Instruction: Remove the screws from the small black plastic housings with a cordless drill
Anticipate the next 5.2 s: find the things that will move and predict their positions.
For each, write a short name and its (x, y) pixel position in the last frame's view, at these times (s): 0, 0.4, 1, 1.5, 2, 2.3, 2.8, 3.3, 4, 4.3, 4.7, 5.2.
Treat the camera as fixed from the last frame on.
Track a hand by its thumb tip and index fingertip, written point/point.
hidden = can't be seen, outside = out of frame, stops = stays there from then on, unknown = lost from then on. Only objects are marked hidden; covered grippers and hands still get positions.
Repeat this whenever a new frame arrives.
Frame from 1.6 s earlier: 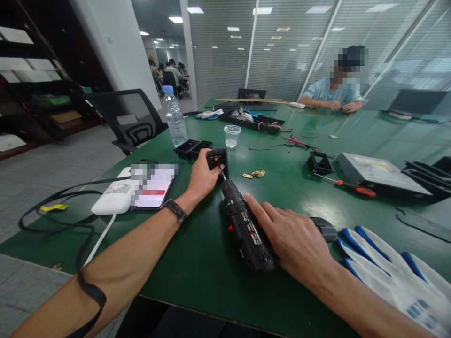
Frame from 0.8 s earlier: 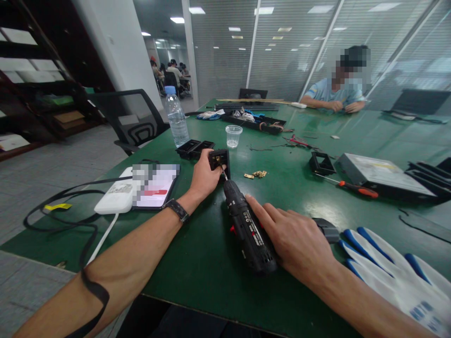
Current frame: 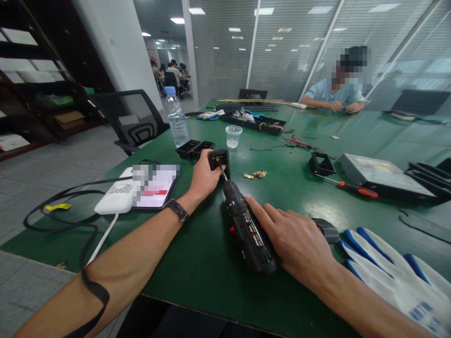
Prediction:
right hand: (273, 229)/(248, 199) (274, 229)/(248, 198) (274, 230)/(248, 198) (273, 229)/(248, 199) (274, 228)/(248, 198) (274, 228)/(247, 199) (277, 238)/(249, 198) (280, 242)/(251, 198) stops

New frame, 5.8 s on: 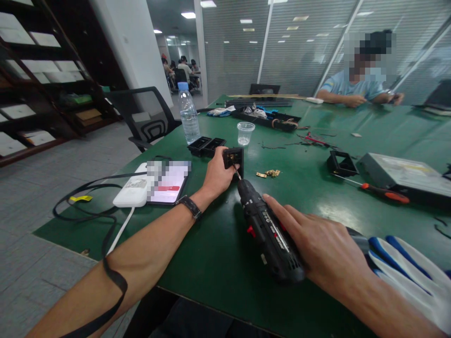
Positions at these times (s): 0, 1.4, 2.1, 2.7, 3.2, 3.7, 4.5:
black cordless drill: (268, 231) (264, 231) (261, 231) (259, 231) (260, 229) (262, 231) (259, 234)
right hand: (295, 244)/(266, 200) (292, 239)/(264, 199) (287, 237)/(262, 197) (285, 238)/(262, 198) (280, 236)/(264, 198) (286, 238)/(262, 197) (284, 234)/(261, 198)

